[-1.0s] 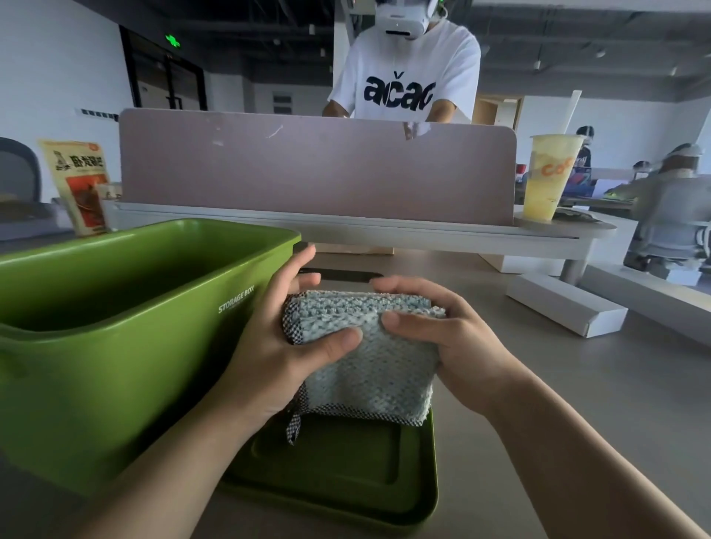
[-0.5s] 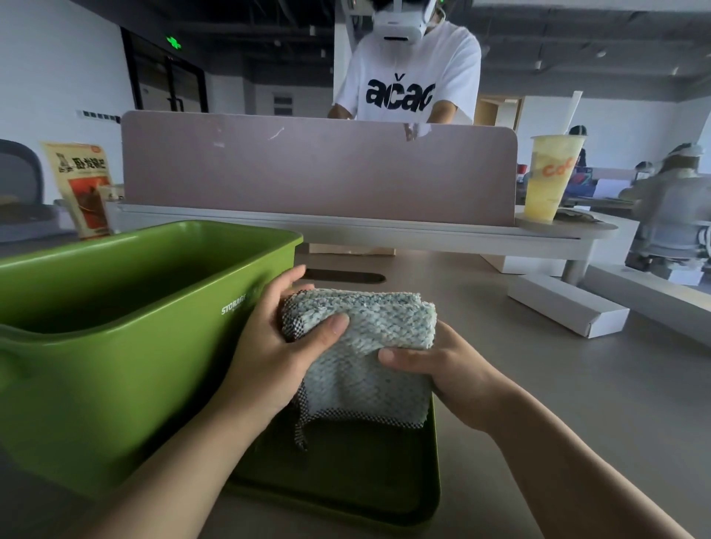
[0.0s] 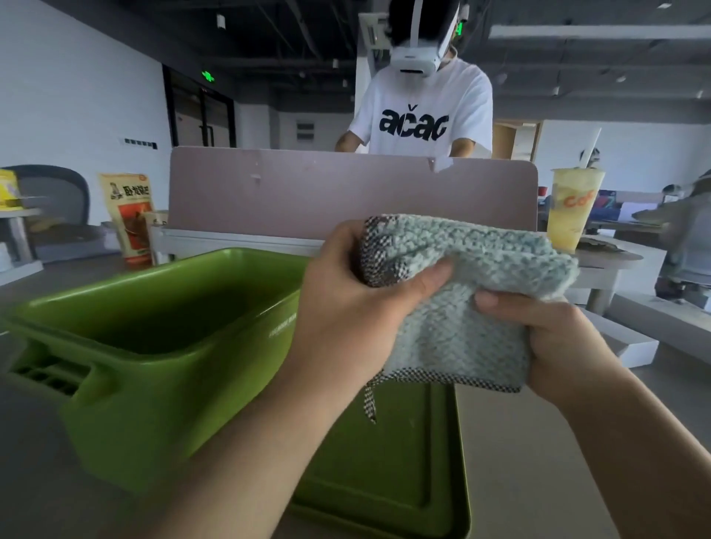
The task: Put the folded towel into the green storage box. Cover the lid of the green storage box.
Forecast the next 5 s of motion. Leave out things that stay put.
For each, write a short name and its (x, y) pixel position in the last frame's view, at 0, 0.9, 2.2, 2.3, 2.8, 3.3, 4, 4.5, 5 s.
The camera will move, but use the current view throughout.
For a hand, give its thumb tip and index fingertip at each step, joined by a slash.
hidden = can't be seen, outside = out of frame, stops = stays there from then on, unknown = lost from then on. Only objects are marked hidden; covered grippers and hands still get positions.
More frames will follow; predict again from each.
folded gray-green towel: (458, 302) (172, 264) (208, 372) (201, 376) (198, 387) hidden hidden hidden hidden
green storage box: (172, 353) (199, 387) (192, 325) (194, 324) (185, 328) (212, 349) (208, 369) stops
green storage box lid: (383, 445) (383, 445) (383, 445) (383, 445) (383, 445) (383, 445) (383, 445) (415, 427) (430, 413)
left hand: (458, 278)/(416, 241) (131, 269)/(119, 284) (49, 303)/(73, 283) (46, 304)/(78, 292) (47, 296)/(88, 316) (127, 267)/(119, 271) (225, 199)/(234, 177) (387, 397)/(358, 376) (379, 358)/(349, 325)
right hand: (464, 319)/(460, 266) (222, 247)/(214, 244) (243, 339)/(254, 336) (248, 331)/(263, 292) (178, 327)/(189, 264) (301, 297)/(275, 291) (365, 332)/(364, 345) (448, 401)/(461, 396) (489, 391)/(490, 386)

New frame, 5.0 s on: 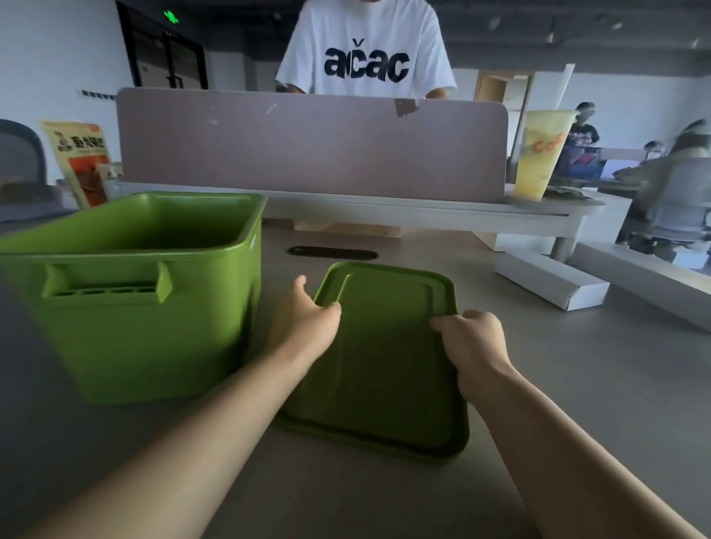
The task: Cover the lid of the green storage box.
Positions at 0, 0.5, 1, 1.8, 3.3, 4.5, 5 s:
green storage box: (144, 291) (144, 291) (144, 291) (144, 291) (241, 314) (253, 318) (254, 322)
green storage box lid: (380, 350) (420, 271) (347, 129) (132, 198) (235, 227) (252, 232) (247, 233)
left hand: (334, 301)/(305, 272) (316, 221)/(335, 226) (247, 127)/(251, 121) (47, 199)/(51, 186) (215, 211)/(202, 206) (235, 213)/(220, 205) (173, 213)/(177, 214)
right hand: (438, 329)/(442, 325) (490, 239)/(491, 234) (458, 141)/(464, 138) (228, 212)/(232, 196) (291, 209)/(308, 228) (292, 209)/(301, 212) (293, 214)/(318, 226)

